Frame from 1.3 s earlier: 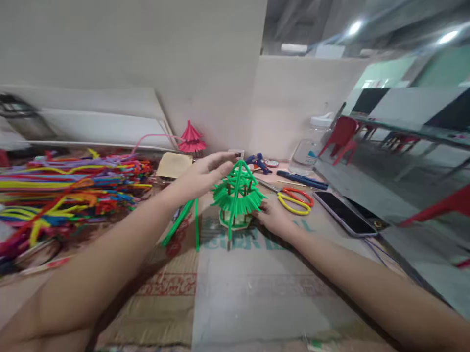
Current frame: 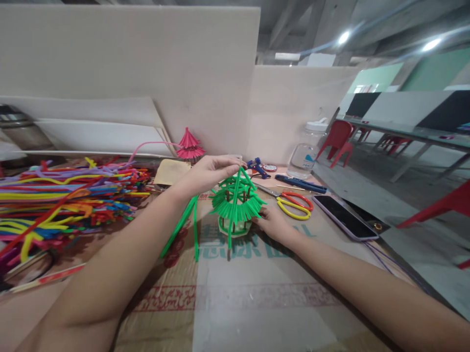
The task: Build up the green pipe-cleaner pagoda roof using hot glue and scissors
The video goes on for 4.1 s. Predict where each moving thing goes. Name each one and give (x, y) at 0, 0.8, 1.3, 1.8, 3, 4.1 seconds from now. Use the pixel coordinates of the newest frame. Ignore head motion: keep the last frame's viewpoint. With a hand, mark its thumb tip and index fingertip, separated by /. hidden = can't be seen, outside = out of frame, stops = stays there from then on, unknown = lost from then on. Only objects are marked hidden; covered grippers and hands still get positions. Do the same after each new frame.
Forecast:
left hand: (248, 169)/(247, 170) (213, 137)/(210, 145) (226, 149)/(225, 150) (227, 154)/(226, 152) (237, 193)/(240, 168) (240, 191)/(240, 170)

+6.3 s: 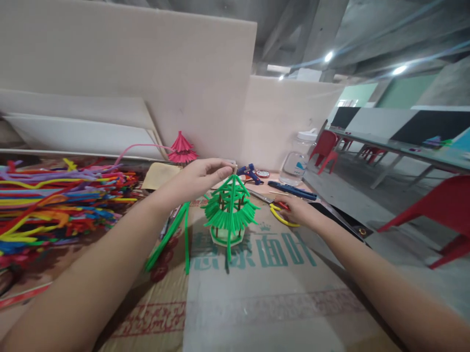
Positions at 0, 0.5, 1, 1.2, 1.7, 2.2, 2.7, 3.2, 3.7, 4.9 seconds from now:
yellow and red scissors: (279, 209) (285, 203) (298, 216) (307, 224) (302, 223) (300, 222) (295, 221) (295, 204) (280, 213) (288, 219)
short green pipe cleaner: (228, 242) (228, 242) (228, 242) (228, 242) (228, 242) (228, 242) (228, 242) (228, 242) (228, 242) (243, 188)
left hand: (236, 170)/(236, 171) (226, 211)/(230, 179) (220, 201)/(230, 180) (221, 201)/(229, 181) (231, 202)/(233, 183) (233, 203)/(234, 183) (234, 200)/(234, 181) (224, 192)/(235, 176) (220, 168)/(225, 163) (236, 170)/(234, 173)
right hand: (277, 210)/(271, 203) (279, 202)/(278, 193) unknown

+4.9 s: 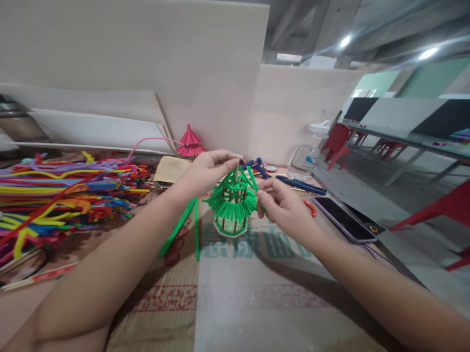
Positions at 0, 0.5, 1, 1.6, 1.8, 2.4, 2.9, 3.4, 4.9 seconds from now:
short green pipe cleaner: (252, 180) (244, 180) (241, 180) (239, 179) (239, 179) (239, 180) (237, 182) (261, 171) (253, 221)
left hand: (246, 161)/(243, 165) (237, 158)/(236, 159) (241, 164)/(239, 164) (240, 160)/(238, 164) (241, 162)/(238, 165) (241, 164)/(238, 166) (240, 165)/(236, 166) (238, 158)/(238, 160) (236, 163)/(238, 163)
right hand: (257, 192)/(259, 196) (244, 192)/(249, 199) (241, 192)/(245, 199) (240, 194)/(245, 201) (240, 194)/(245, 200) (240, 192)/(245, 199) (238, 196)/(239, 202) (257, 182)/(259, 191) unknown

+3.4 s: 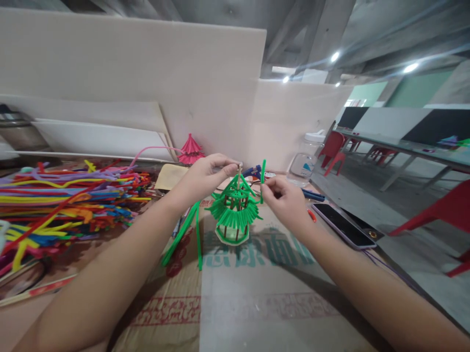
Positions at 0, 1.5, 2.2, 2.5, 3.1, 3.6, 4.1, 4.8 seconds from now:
blue hot glue gun: (253, 173) hidden (283, 154) (290, 152) (280, 175) stops
short green pipe cleaner: (263, 179) (256, 229) stops
left hand: (241, 167)/(241, 169) (239, 172)/(240, 172) (235, 167)/(235, 167) stops

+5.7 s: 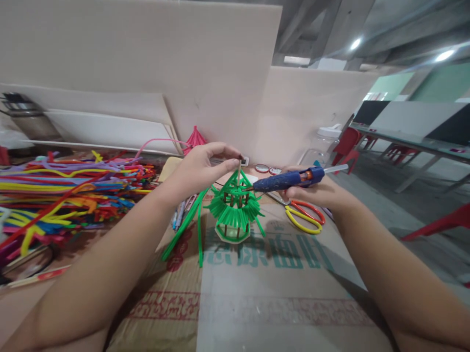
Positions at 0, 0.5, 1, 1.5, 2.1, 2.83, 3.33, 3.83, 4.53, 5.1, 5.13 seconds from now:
blue hot glue gun: (285, 180) (286, 184) (286, 185) (286, 183) (286, 183) (286, 177) (288, 178) (294, 176) (260, 169) stops
left hand: (240, 163)/(241, 160) (239, 163)/(242, 160) (240, 163)/(241, 160) (240, 163)/(242, 160) (240, 163)/(242, 160) (239, 162)/(241, 159) (240, 163)/(241, 160) (241, 162)/(241, 159) (231, 154)/(231, 151) (233, 153)/(233, 146) (234, 154)/(234, 147)

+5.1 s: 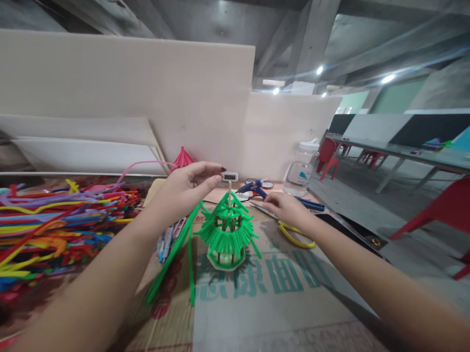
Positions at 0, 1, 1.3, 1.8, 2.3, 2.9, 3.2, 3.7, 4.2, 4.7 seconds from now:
short green pipe cleaner: (256, 248) (242, 197) (239, 194) (242, 201) (235, 207) stops
left hand: (223, 178)/(223, 169) (247, 186)/(243, 190) (239, 178)/(235, 189) (241, 183)/(236, 192) (231, 181)/(232, 182) (231, 182)/(227, 189) (233, 182)/(229, 189) (232, 183)/(228, 190) (232, 183)/(228, 188) (234, 193)/(229, 192)
right hand: (263, 204)/(264, 208) (241, 202)/(247, 208) (239, 204)/(237, 205) (245, 209)/(250, 222) (241, 217)/(251, 228) (242, 217)/(253, 229) (243, 217)/(253, 228) (241, 217)/(250, 227) (240, 216)/(250, 226) (237, 216)/(246, 227)

